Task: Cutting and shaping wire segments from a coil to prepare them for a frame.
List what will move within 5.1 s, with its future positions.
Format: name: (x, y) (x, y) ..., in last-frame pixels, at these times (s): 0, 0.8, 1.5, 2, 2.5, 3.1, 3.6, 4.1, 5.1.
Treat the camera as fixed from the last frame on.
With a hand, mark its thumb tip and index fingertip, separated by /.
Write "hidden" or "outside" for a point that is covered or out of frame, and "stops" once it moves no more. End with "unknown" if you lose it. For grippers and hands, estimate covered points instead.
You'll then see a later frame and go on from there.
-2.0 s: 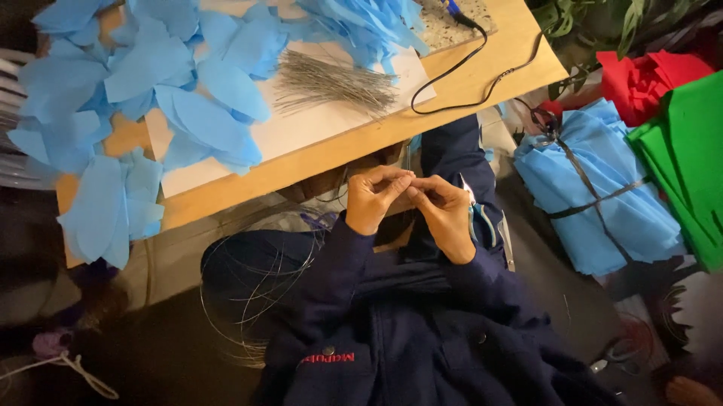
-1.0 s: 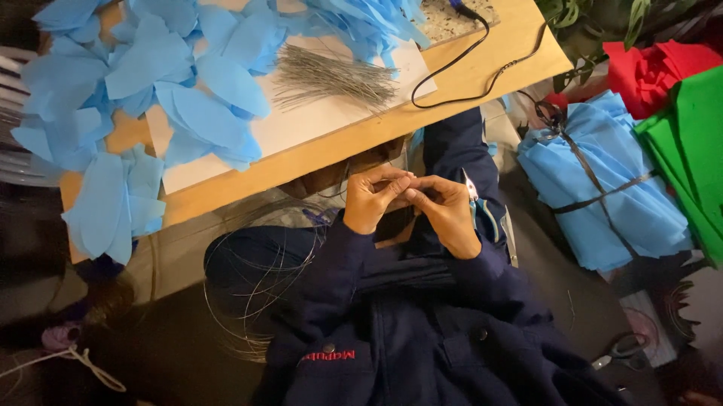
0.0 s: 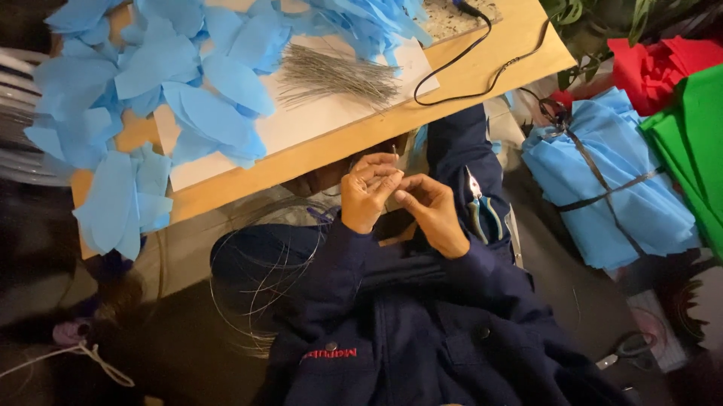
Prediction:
needle-nose pliers with teal handles: (479, 203) (479, 203) (479, 203) (479, 203) (479, 203) (479, 203) (479, 203) (473, 184) (396, 231)
coil of thin silver wire: (279, 273) (276, 266) (280, 271) (282, 271) (281, 266) (285, 262) (280, 242) (291, 253) (286, 246)
left hand: (400, 175)/(399, 174) (321, 145)/(330, 148) (351, 166)/(356, 170) (344, 183)/(347, 183) (377, 197)/(374, 201) (319, 200)/(325, 204) (305, 184)/(311, 188) (356, 207)/(359, 208) (340, 221)/(344, 223)
right hand: (394, 194)/(395, 189) (385, 170)/(386, 164) (394, 188)/(393, 187) (382, 198)/(383, 200) (380, 208)/(381, 205) (368, 222)/(367, 208) (385, 172)/(368, 177) (449, 205)/(474, 197) (404, 263)/(390, 252)

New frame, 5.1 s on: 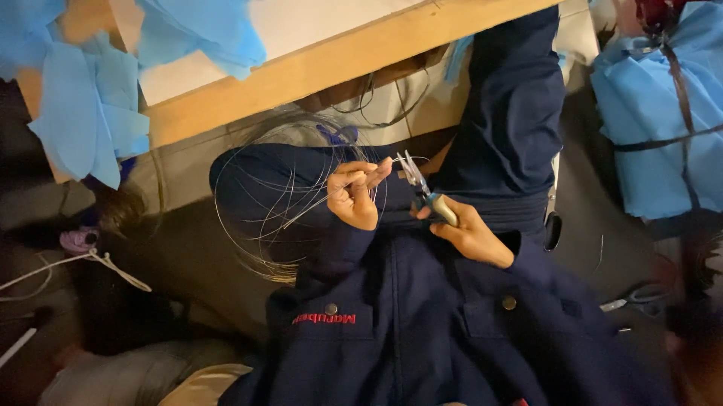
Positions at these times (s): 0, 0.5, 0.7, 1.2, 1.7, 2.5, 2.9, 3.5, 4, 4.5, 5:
needle-nose pliers with teal handles: (425, 193) (414, 182) (414, 181) (412, 180) (413, 179) (413, 180) (414, 180) (415, 180) (415, 181) (422, 183) (418, 170)
left hand: (358, 170)/(362, 173) (363, 175)/(365, 179) (360, 175)/(362, 179) (358, 175)/(361, 177) (362, 179)/(366, 180) (361, 180)/(365, 181) (361, 180)/(364, 182) (361, 180)/(363, 181) (364, 181)/(367, 183) (383, 181)/(386, 186) (393, 168)/(398, 178)
right hand: (428, 228)/(413, 213) (408, 215)/(405, 207) (407, 214)/(405, 207) (407, 212)/(406, 206) (403, 213)/(405, 204) (406, 213)/(408, 203) (405, 216)/(404, 205) (401, 215)/(402, 204) (409, 210)/(413, 200) (402, 206)/(407, 214) (410, 188)/(418, 195)

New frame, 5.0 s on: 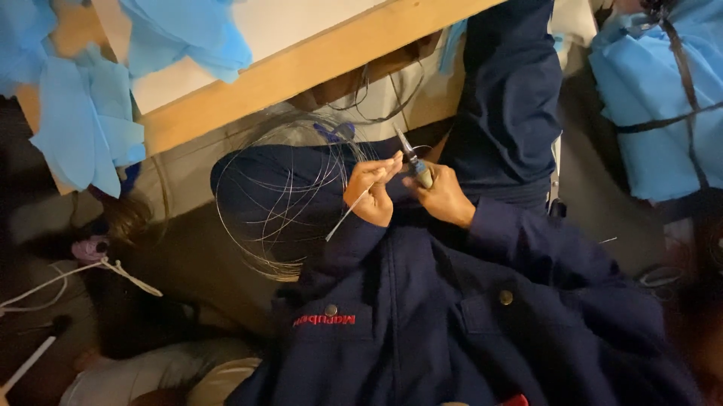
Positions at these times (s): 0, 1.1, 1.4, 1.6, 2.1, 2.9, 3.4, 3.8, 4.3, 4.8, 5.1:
needle-nose pliers with teal handles: (415, 162) (447, 192) (470, 191) (528, 128) (518, 136) stops
small bunch of cut wire segments: (360, 197) (414, 143) (419, 145) (426, 152) (435, 155) hidden hidden hidden hidden hidden hidden
left hand: (386, 162)/(392, 171) (432, 168)/(434, 157) (429, 163)/(437, 160) (444, 168)/(444, 171) (455, 188)/(449, 189) (411, 163)/(426, 173) (411, 164)/(427, 176) (411, 164)/(426, 174) (398, 149)/(411, 149) (401, 131)/(404, 129) (418, 137)/(419, 132)
right hand: (407, 181)/(416, 187) (447, 213)/(448, 208) (473, 215)/(467, 202) (505, 150)/(520, 141) (448, 165)/(444, 158) outside outside outside outside (429, 163)/(428, 160) (423, 170)/(421, 169)

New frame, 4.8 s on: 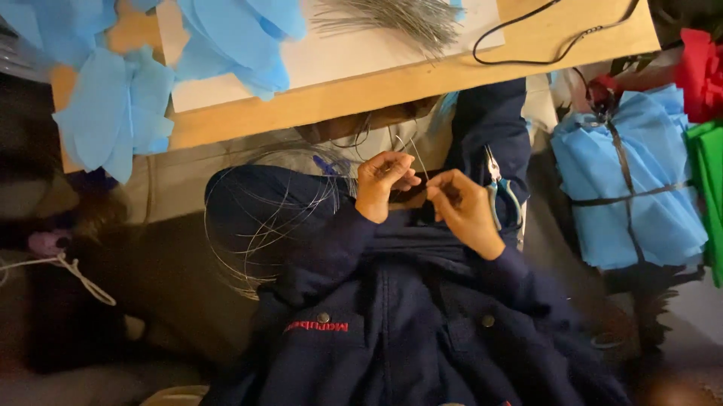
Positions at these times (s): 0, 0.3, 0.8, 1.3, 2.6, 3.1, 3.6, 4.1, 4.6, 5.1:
coil of thin silver wire: (284, 220) (289, 219) (289, 217) (287, 220) (287, 219) (287, 218) (293, 208) (298, 215) (288, 222) (279, 217)
left hand: (407, 161)/(408, 160) (422, 167)/(422, 164) (427, 175)/(427, 177) (426, 171)/(431, 174) (425, 180)/(425, 183) (426, 182)/(427, 186) (421, 175)/(422, 174) (328, 97)/(319, 98) (220, 99)/(204, 99) (93, 138)/(76, 128)
right hand: (432, 188)/(431, 186) (424, 196)/(422, 194) (435, 168)/(434, 165) (437, 161)/(436, 164) (425, 168)/(425, 161) (428, 168)/(426, 163) (424, 149)/(425, 146) (356, 184)/(360, 139) (299, 192)/(293, 179) (259, 193)/(251, 194)

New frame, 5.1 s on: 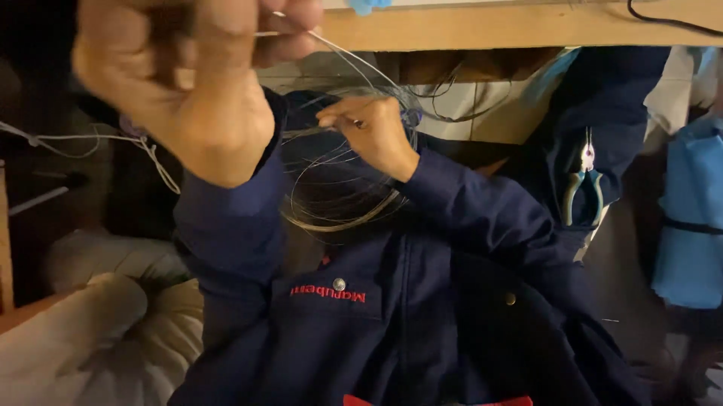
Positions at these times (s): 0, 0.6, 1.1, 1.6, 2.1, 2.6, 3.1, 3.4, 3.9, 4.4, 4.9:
needle-nose pliers with teal handles: (585, 175) (585, 175) (585, 175) (585, 175) (585, 175) (585, 175) (585, 175) (585, 175) (585, 175) (589, 179) (483, 204)
coil of thin silver wire: (339, 158) (376, 148) (392, 156) (386, 158) (379, 158) (379, 157) (385, 153) (388, 152) (355, 152) (357, 158) (356, 151)
left hand: outside (446, 79)/(445, 88) (459, 108)/(457, 113) (461, 110)/(457, 113) (459, 110)/(454, 114) (500, 142)/(497, 144) (481, 121)/(481, 125) (493, 128)/(495, 130) (472, 143)/(472, 147) (437, 150)/(436, 155) (424, 144)/(425, 148)
right hand: (334, 125)/(326, 123) (508, 183)/(508, 162) (521, 171)/(525, 152) (509, 172)/(504, 162) (505, 166)/(502, 166) (506, 156)/(505, 157) (511, 161)/(517, 149) (548, 160)/(545, 159) (537, 180)/(551, 171) (561, 195)/(586, 194) (477, 231)/(470, 219)

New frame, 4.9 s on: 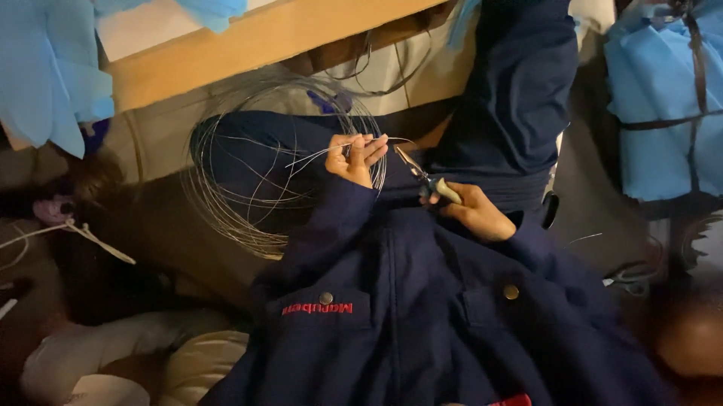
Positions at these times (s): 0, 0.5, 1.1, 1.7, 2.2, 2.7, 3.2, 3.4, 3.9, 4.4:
needle-nose pliers with teal handles: (432, 183) (416, 159) (408, 149) (409, 150) (412, 151) (409, 148) (410, 148) (421, 140) (421, 169) (448, 188)
small bunch of cut wire segments: hidden hidden hidden hidden hidden hidden (350, 168) (342, 145) (396, 137) (407, 136)
left hand: (356, 135)/(358, 139) (358, 137)/(360, 139) (357, 137)/(361, 139) (360, 138)/(364, 142) (365, 141)/(369, 143) (364, 138)/(367, 141) (378, 139)/(385, 143) (369, 130)/(375, 134) (411, 133)/(413, 144) (418, 135)/(417, 143)
right hand: (435, 211)/(424, 201) (414, 194)/(408, 176) (398, 186)/(394, 172) (400, 180)/(401, 171) (390, 175)/(403, 179) (392, 168)/(405, 177) (396, 163)/(408, 172) (410, 155)/(416, 168) (414, 200)/(423, 188) (449, 215)/(437, 207)

